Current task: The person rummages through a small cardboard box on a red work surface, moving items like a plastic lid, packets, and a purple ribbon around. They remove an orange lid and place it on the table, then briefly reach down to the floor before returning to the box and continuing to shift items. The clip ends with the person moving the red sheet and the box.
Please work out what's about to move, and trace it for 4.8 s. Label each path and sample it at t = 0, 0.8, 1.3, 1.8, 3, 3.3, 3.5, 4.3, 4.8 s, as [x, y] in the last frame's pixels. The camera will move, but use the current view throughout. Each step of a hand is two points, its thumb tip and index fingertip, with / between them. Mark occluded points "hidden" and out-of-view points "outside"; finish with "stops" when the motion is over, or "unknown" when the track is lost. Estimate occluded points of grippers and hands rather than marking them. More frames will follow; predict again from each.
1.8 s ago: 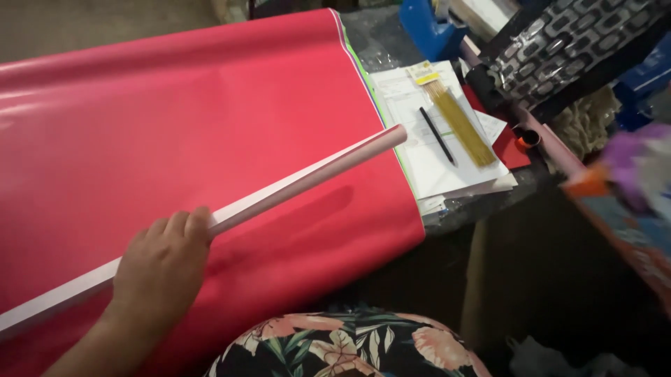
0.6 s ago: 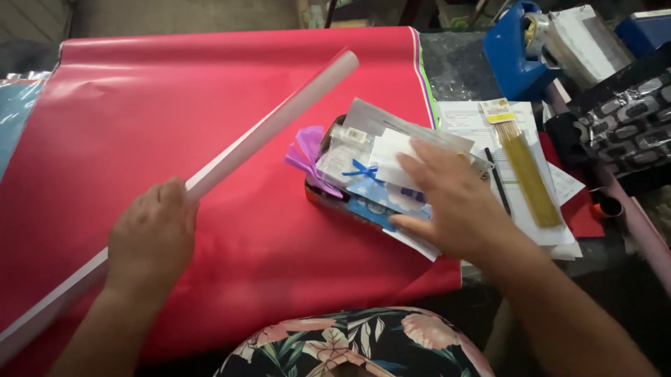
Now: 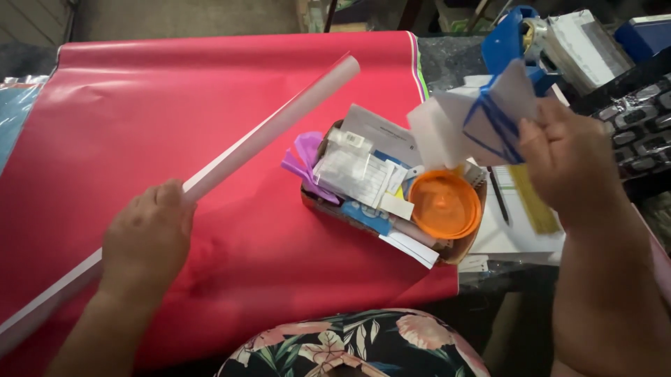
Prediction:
rolled pale pink paper: [192, 190] [202, 195] [205, 193] stops
white card with blue ribbon: [489, 120] [514, 125] [504, 150] stops
orange plastic lid: [445, 204] [445, 204] [445, 204] [429, 210] [433, 195] [427, 188] hidden hidden hidden
blue printed packet: [367, 213] [367, 213] [367, 213] [367, 213] [367, 213] [367, 213] [367, 213] [382, 162] [372, 170]
clear packet with white printed slip: [354, 173] [354, 173] [354, 173] hidden [411, 152] [396, 158] [387, 163] [387, 138] [383, 143]
white spiral notebook: [383, 136] [383, 136] [383, 136] [383, 136] [383, 136] [383, 136] [383, 136] [377, 163] [386, 144]
left hand: [189, 206]/[171, 204] [191, 214]/[187, 202] [189, 213]/[189, 198] [194, 214]/[192, 191] [186, 213]/[191, 201] stops
right hand: [521, 126]/[520, 138] [544, 116]/[527, 134] [424, 184]/[426, 151] [406, 169]/[404, 160] [427, 211]/[416, 163] [410, 214]/[406, 161] [390, 223]/[383, 168] [403, 186]/[397, 165] [389, 202]/[391, 166]

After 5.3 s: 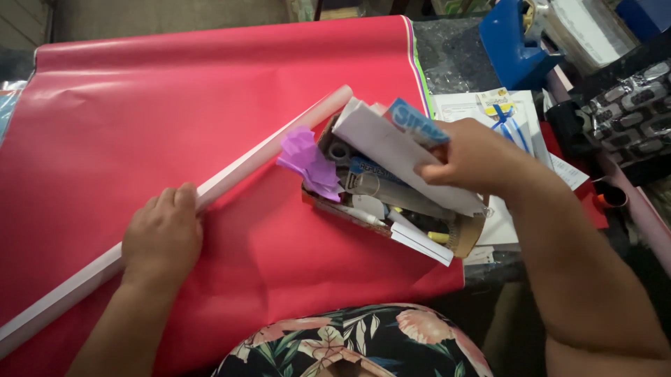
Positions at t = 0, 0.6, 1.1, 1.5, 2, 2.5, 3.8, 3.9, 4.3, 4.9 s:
rolled pale pink paper: [202, 196] [199, 196] [198, 197] [201, 192] [200, 193] [201, 195] [189, 197] [188, 196] [197, 193] [205, 189]
blue printed packet: [415, 124] [384, 154] [358, 192] stops
white spiral notebook: [404, 157] [376, 154] [376, 186] stops
maroon and white folded cards: [421, 243] [421, 243] [421, 243] [438, 225] [459, 170] [416, 147] [420, 158] stops
small beige printed card: hidden hidden hidden [412, 256] [272, 297] [272, 297] [292, 282] [338, 245] [410, 227] [441, 149]
right hand: [422, 172]/[428, 167] [405, 191]/[404, 162] [420, 236]/[415, 181] [462, 224]/[457, 218] [487, 173]/[491, 169] [445, 161]/[446, 164] [309, 286]/[299, 279] [337, 263]/[323, 250] [413, 225]/[410, 214] [460, 153]/[465, 160]

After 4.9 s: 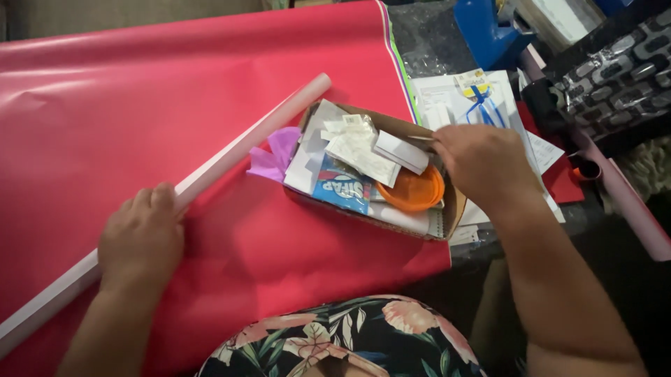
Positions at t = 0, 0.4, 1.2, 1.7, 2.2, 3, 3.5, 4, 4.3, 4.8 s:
orange plastic lid: [412, 186] [412, 186] [412, 186] [412, 186] [405, 188] [392, 191] [419, 151] [417, 144] [420, 134] [421, 154]
blue printed packet: [342, 186] [342, 186] [342, 186] [342, 186] [342, 186] [342, 186] [360, 142] [357, 145] [360, 135] [359, 149]
clear packet with white printed slip: [364, 158] [364, 158] [364, 158] [364, 158] [364, 158] [364, 158] [366, 119] [356, 119] [357, 115] [365, 127]
white spiral notebook: [363, 178] [363, 178] [363, 178] [363, 178] [363, 178] [366, 180] [375, 161] [374, 163] [376, 156] [373, 167]
right hand: [440, 141]/[446, 147] [430, 183]/[423, 164] [456, 178]/[433, 161] [444, 249]/[421, 180] [413, 228]/[414, 184] [419, 236]/[389, 172] [455, 181]/[430, 159] [461, 161]/[438, 142] [459, 150]/[456, 130] [457, 170]/[448, 168]

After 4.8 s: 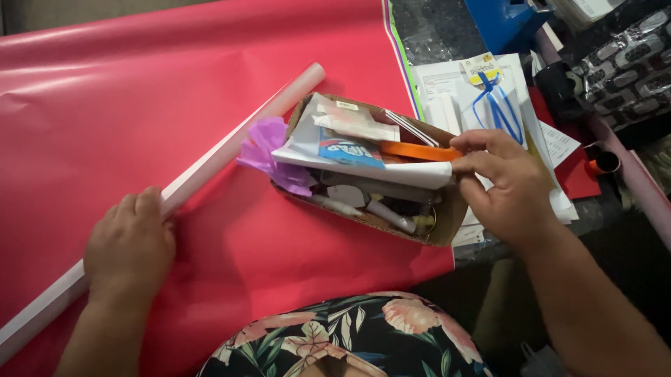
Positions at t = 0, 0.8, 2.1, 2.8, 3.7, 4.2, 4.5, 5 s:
orange plastic lid: [419, 152] [423, 151] [422, 138] hidden [418, 165] stops
purple crepe paper: [273, 154] [273, 154] [273, 154] [273, 154] [273, 154] [273, 154] [277, 147] [304, 162]
blue printed packet: [350, 151] [353, 145] [356, 140] [365, 93] [321, 197] stops
clear packet with white printed slip: [358, 125] [359, 123] [351, 111] hidden [323, 156] stops
white spiral notebook: [367, 168] [369, 162] [370, 158] [385, 121] [365, 172] stops
flat grey blade refill pack: [377, 187] [377, 187] [365, 178] [373, 163] [349, 194] [313, 206] stops
right hand: [459, 168]/[450, 167] [435, 178]/[461, 171] [391, 204]/[390, 152] [408, 177]/[420, 179] [407, 219]/[393, 193] [355, 220]/[340, 195] [323, 209]/[308, 182] [356, 213]/[340, 183]

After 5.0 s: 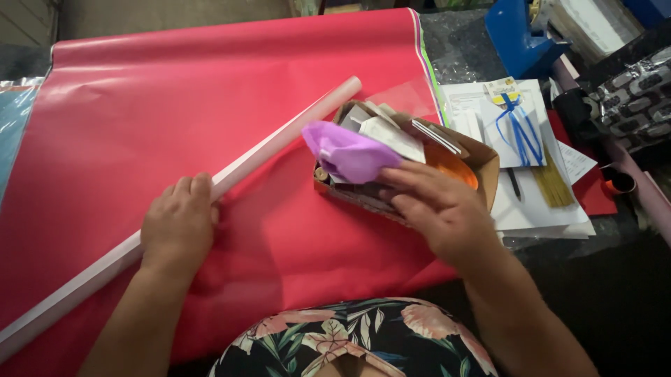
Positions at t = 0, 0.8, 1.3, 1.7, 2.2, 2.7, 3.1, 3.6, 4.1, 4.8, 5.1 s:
purple crepe paper: [351, 153] [426, 180] [422, 167] [419, 155] [414, 136] [413, 131] [412, 126] [444, 153] [449, 150] stops
blue printed packet: [373, 176] [373, 176] [373, 176] [373, 176] [373, 176] [374, 154] [374, 138] [377, 168] stops
clear packet with white printed slip: [393, 138] [393, 138] [393, 138] [393, 138] [393, 138] [384, 130] [379, 126] [387, 146] [387, 144] [469, 137] [423, 183]
white spiral notebook: [403, 167] [403, 167] [403, 167] [403, 167] [403, 167] [402, 149] [370, 148] [387, 178] stops
left hand: [210, 213]/[201, 189] [210, 206]/[198, 190] [209, 206]/[198, 197] [212, 206]/[200, 193] [213, 202]/[200, 193] [214, 199]/[200, 197] [215, 209]/[200, 193] [215, 208]/[199, 191] [216, 210]/[199, 191] [210, 204]/[198, 198] [210, 206]/[197, 195]
right hand: [397, 199]/[384, 172] [446, 181]/[460, 180] [365, 161]/[351, 138] [355, 119]/[351, 124] [382, 218]/[382, 164] [417, 156]/[409, 131] [398, 184]/[393, 160] [388, 224]/[396, 179] [404, 173]/[408, 155] [506, 160]/[503, 158] [450, 199]/[459, 182]

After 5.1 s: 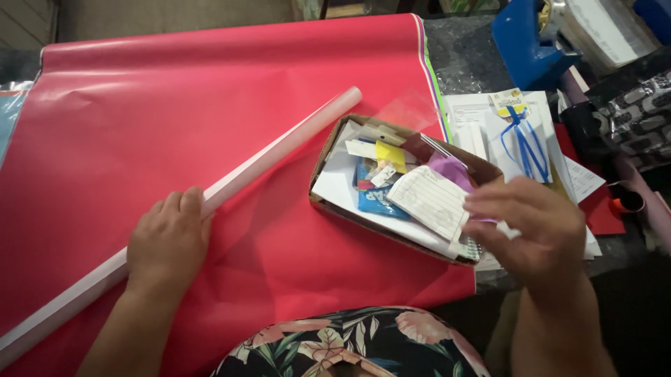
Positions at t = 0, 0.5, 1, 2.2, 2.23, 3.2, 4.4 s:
white paper strip: [362, 149] [372, 150] [416, 132] [433, 194] stops
small white tag: [383, 176] hidden hidden hidden hidden [421, 158] [631, 276]
right hand: [455, 224]/[465, 205] [367, 133]/[375, 134] [451, 125]/[454, 125] [497, 216]/[474, 181] [489, 210]/[469, 180] [437, 169]/[424, 151] [625, 279]/[633, 257]

